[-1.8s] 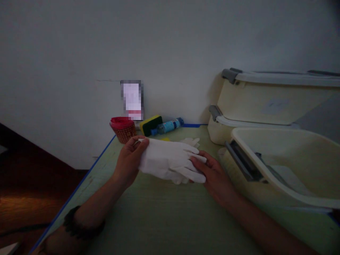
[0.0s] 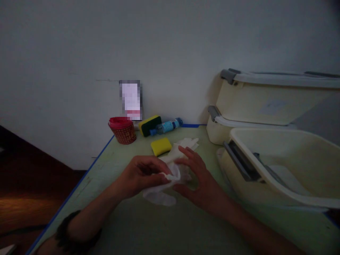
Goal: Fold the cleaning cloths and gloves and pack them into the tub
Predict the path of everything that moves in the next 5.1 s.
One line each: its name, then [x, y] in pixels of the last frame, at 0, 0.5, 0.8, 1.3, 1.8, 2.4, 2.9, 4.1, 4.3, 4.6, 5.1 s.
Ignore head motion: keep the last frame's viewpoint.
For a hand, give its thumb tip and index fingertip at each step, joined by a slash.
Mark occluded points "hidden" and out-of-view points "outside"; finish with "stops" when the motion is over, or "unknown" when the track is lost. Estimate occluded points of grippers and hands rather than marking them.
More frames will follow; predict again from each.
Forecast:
white glove: [166, 184] [166, 171] [175, 163] [166, 182] [172, 194] [179, 187] [180, 173] [174, 183] [177, 182] [179, 179] [176, 182]
left hand: [168, 178]/[168, 175] [152, 143]/[150, 142] [164, 154]/[162, 143] [164, 153]/[160, 151] [176, 172]/[173, 168] [179, 186]/[177, 178] [165, 182]/[166, 181] [169, 169]/[170, 161] [170, 164]/[168, 159] [168, 161]/[166, 157] [172, 162]/[167, 159]
right hand: [176, 187]/[178, 165] [179, 181]/[176, 172] [181, 172]/[180, 161] [179, 183]/[170, 181] [187, 163]/[189, 166] [189, 160]/[186, 164] [199, 151]/[195, 154] [188, 160]/[179, 158] [183, 170]/[176, 164] [186, 164]/[178, 159] [183, 171]/[183, 161]

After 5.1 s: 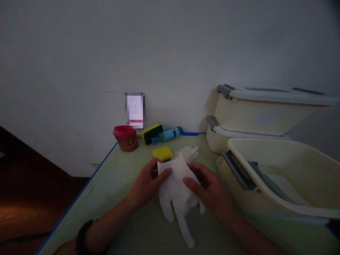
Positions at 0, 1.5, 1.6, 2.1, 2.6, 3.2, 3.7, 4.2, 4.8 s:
white glove: [177, 190] [175, 194] [174, 196] [181, 203] [182, 208] [179, 210] [178, 209] [175, 211] [184, 193]
left hand: [174, 170]/[169, 167] [173, 172]/[173, 172] [174, 172]/[173, 173] [175, 180]/[177, 187] [177, 186]/[181, 185] [175, 188]/[178, 184] [174, 185]/[177, 186] [177, 185]/[180, 184] [183, 199]/[180, 201]
right hand: [184, 179]/[184, 169] [179, 200]/[170, 179] [181, 200]/[170, 184] [187, 185]/[184, 178] [185, 187]/[184, 182] [187, 194]/[188, 180] [188, 193]/[185, 185] [182, 188]/[186, 187] [197, 163]/[200, 167]

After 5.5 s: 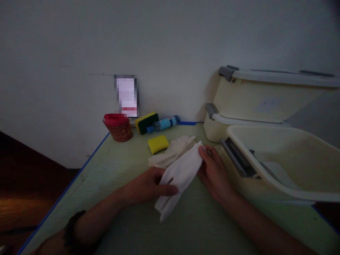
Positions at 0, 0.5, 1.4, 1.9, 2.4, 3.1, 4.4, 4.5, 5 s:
white glove: [180, 176] [179, 171] [176, 180] [177, 182] [176, 179] [170, 190] [173, 166] [176, 172] [176, 184]
yellow sponge: [158, 145] [158, 145] [158, 145] [158, 145] [160, 139] [160, 138] [164, 134] stops
left hand: [178, 192]/[174, 194] [179, 198]/[175, 189] [166, 175]/[154, 196] [173, 193]/[163, 198] [166, 170]/[166, 164] [168, 162]/[166, 159] [169, 163]/[168, 160] [171, 171]/[170, 165] [162, 189]/[169, 192]
right hand: [200, 147]/[202, 152] [202, 146]/[203, 150] [189, 155]/[190, 150] [190, 158]/[186, 148] [187, 156]/[184, 147] [181, 164]/[177, 155] [194, 147]/[195, 145] [192, 148]/[192, 146] [185, 156]/[180, 148]

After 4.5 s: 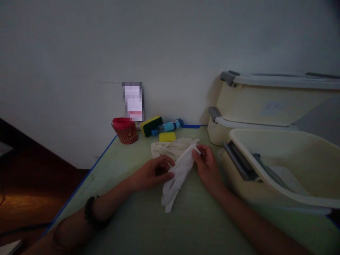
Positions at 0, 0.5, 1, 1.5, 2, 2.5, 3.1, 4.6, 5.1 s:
white glove: [179, 174] [180, 185] [173, 179] [176, 175] [178, 173] [177, 171] [177, 171] [176, 172] [172, 174]
left hand: [174, 173]/[174, 166] [165, 190]/[172, 193] [171, 177]/[168, 184] [172, 181]/[171, 170] [166, 165]/[169, 161] [168, 168]/[167, 160] [172, 185]/[166, 179] [169, 187]/[169, 185] [170, 187]/[174, 174]
right hand: [195, 151]/[196, 148] [188, 158]/[184, 151] [188, 160]/[184, 150] [193, 159]/[187, 147] [196, 161]/[186, 148] [196, 162]/[187, 149] [196, 162]/[187, 149] [196, 161]/[188, 148] [191, 165]/[187, 147]

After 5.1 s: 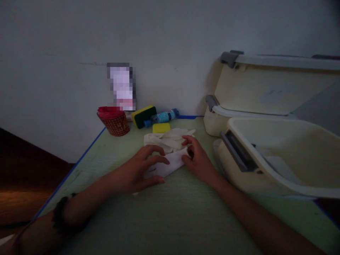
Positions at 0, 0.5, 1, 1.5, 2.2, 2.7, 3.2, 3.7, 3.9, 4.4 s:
white glove: [165, 166] [158, 175] [160, 182] [159, 183] [158, 173] [159, 177] [159, 173] [161, 179] [164, 174] [170, 171]
left hand: [163, 181]/[168, 167] [159, 165]/[162, 164] [160, 171]/[160, 170] [158, 171]/[155, 173] [156, 162]/[154, 162] [162, 176]/[165, 173] [159, 165]/[162, 160] [163, 174]/[169, 167] [165, 169]/[164, 167] [166, 173]/[169, 168]
right hand: [186, 157]/[182, 138] [180, 159]/[177, 156] [181, 155]/[180, 156] [180, 157]/[179, 156] [182, 155]/[180, 154] [177, 161]/[174, 160] [178, 161]/[186, 163] [178, 156]/[182, 152] [176, 156]/[178, 152] [174, 164]/[171, 160]

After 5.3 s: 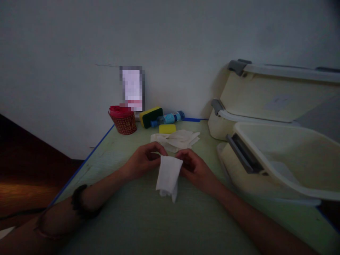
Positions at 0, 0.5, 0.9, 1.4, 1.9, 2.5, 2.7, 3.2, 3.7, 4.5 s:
white glove: [169, 175] [171, 178] [170, 179] [173, 180] [177, 180] [176, 178] [177, 178] [178, 181] [174, 183] [171, 167]
left hand: [167, 160]/[165, 157] [168, 165]/[167, 163] [167, 165]/[166, 160] [162, 167]/[167, 169] [164, 172]/[168, 171] [164, 170]/[167, 171] [164, 169]/[167, 169] [168, 176]/[170, 176] [168, 171]/[166, 167] [167, 156]/[167, 152]
right hand: [176, 169]/[177, 159] [181, 166]/[177, 162] [182, 168]/[172, 164] [181, 166]/[174, 168] [182, 165]/[176, 165] [183, 169]/[179, 170] [183, 167]/[179, 168] [179, 174]/[179, 167] [176, 180]/[174, 163] [176, 169]/[174, 159]

